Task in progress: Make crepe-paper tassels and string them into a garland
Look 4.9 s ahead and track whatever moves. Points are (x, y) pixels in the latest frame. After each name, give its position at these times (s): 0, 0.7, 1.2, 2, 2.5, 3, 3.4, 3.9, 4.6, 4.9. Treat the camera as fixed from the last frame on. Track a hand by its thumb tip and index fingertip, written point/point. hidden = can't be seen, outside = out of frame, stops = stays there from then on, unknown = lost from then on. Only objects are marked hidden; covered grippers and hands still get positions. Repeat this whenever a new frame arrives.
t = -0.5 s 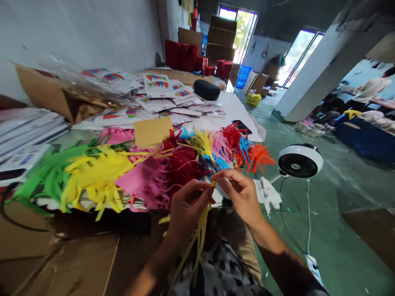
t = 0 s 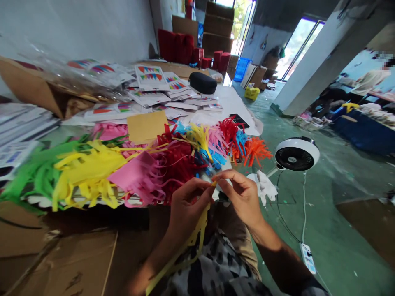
yellow crepe-paper tassel: (202, 219) (199, 218) (200, 219) (198, 220) (197, 222) (197, 222) (201, 218) (204, 220) (208, 204) (207, 212)
left hand: (216, 189)/(214, 193) (212, 188)/(211, 192) (214, 189)/(212, 193) (214, 188)/(213, 192) (215, 190)/(214, 195) (217, 189)/(215, 194) (215, 191)/(213, 194) (218, 192)/(217, 194) (221, 194)/(221, 194) (221, 194)/(222, 196)
right hand: (219, 180)/(215, 180) (215, 182)/(212, 182) (216, 182)/(214, 183) (215, 183)/(213, 184) (216, 187)/(214, 188) (216, 189)/(213, 188) (219, 186)/(217, 187) (222, 186)/(219, 187) (228, 187)/(227, 190) (225, 190)/(224, 194)

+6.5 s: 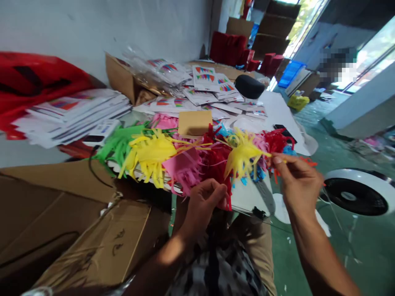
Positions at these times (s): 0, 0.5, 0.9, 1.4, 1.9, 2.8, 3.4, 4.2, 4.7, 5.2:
yellow crepe-paper tassel: (244, 154) (237, 144) (231, 141) stops
fringed light green paper sheet: hidden hidden hidden hidden hidden hidden hidden (118, 144) (115, 139) (115, 130)
stack of fringed green paper: (118, 143) (118, 143) (118, 143) (119, 131) (122, 131) (102, 131) (76, 132) (55, 138) stops
left hand: (224, 185)/(222, 200) (122, 140)/(124, 138) (132, 140)/(129, 134) (128, 138)/(128, 139) (130, 137)/(122, 136) (111, 121)/(114, 123) (128, 134)/(133, 134) (104, 139)/(95, 138) (101, 139)/(92, 132) (98, 123)/(100, 122)
right hand: (274, 159)/(273, 156) (245, 164)/(242, 158) (235, 163)/(230, 158) (193, 163)/(183, 162) (171, 184)/(161, 184) (172, 183)/(158, 183) (144, 139)/(139, 125) (139, 138)/(143, 143) (134, 122)/(137, 124) (124, 106)/(130, 112)

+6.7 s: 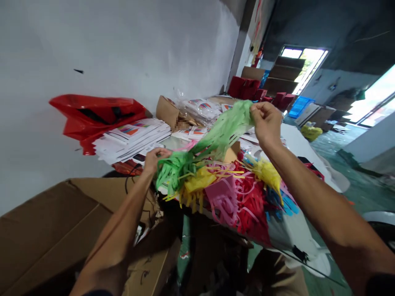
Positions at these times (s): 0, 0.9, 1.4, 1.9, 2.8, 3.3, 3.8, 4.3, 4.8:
fringed light green paper sheet: (227, 128) (305, 185) (279, 196) (279, 196) (279, 196) (279, 196) (279, 196) (279, 196) (292, 209)
stack of fringed green paper: (173, 170) (179, 166) (182, 164) (177, 166) (176, 166) (167, 165) (164, 162) (166, 171) (168, 159)
fringed light green paper sheet: hidden hidden hidden hidden (177, 159) (196, 132) (188, 142) (178, 156) (198, 159)
right hand: (251, 106)/(250, 112) (306, 172)/(308, 176) (261, 178)/(254, 178) (178, 159)/(181, 155) (181, 149)/(179, 153) (215, 114)/(214, 124) unknown

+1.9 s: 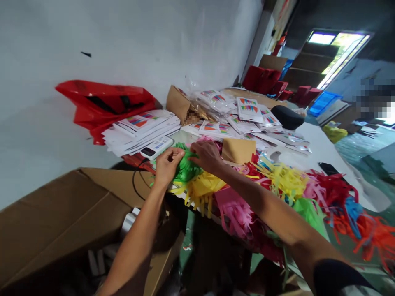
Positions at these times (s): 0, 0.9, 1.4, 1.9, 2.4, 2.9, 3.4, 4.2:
fringed light green paper sheet: (310, 217) (310, 217) (310, 217) (310, 217) (310, 217) (322, 232) (349, 241) outside
stack of fringed green paper: (186, 165) (185, 164) (175, 161) (172, 158) (172, 166) (174, 152) stops
fringed light green paper sheet: hidden (187, 158) (209, 128) (200, 140) (189, 156) (213, 164) hidden hidden
left hand: (184, 153)/(183, 153) (178, 155)/(180, 148) (157, 157)/(162, 149) (151, 154)/(157, 145) (165, 169)/(167, 161) (249, 223)/(260, 219) (339, 234)/(310, 213) (376, 277)/(370, 229)
right hand: (188, 157)/(191, 152) (191, 147)/(189, 151) (233, 108)/(231, 120) unknown

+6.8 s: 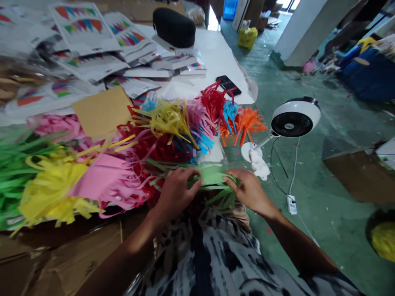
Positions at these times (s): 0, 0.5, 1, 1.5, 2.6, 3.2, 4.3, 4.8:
fringed light green paper sheet: (211, 177) (212, 174) (214, 173) (220, 177) (213, 173) (217, 172) (216, 179) (215, 177)
left hand: (201, 180)/(200, 178) (202, 170)/(199, 166) (204, 171)/(207, 165) (201, 173)/(211, 178) (208, 187)/(214, 180) (209, 188)/(215, 179) (208, 185)/(208, 186) (204, 175)/(199, 178)
right hand: (225, 178)/(223, 177) (227, 175)/(226, 172) (227, 173)/(228, 170) (255, 182)/(242, 166) (215, 197)/(217, 172) (217, 199)/(214, 178) (230, 186)/(227, 185) (226, 176)/(229, 178)

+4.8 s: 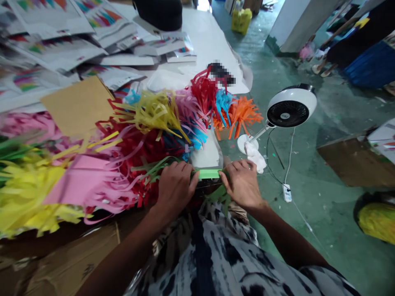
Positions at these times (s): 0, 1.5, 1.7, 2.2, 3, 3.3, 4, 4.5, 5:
fringed light green paper sheet: (209, 173) (212, 173) (212, 172) (207, 172) (212, 172) (212, 171) (211, 169) (213, 182) (214, 186)
left hand: (197, 172)/(192, 175) (205, 180)/(209, 180) (204, 178)/(207, 177) (197, 169)/(193, 170) (196, 174)/(204, 171) (206, 172)/(207, 173) (200, 166)/(200, 165) (207, 189)/(212, 186) (209, 185)/(208, 183)
right hand: (221, 172)/(224, 173) (220, 178)/(217, 177) (218, 178)/(218, 174) (221, 170)/(224, 171) (228, 178)/(221, 176) (221, 174)/(221, 172) (221, 167)/(223, 167) (220, 183)/(217, 181) (219, 181)/(215, 181)

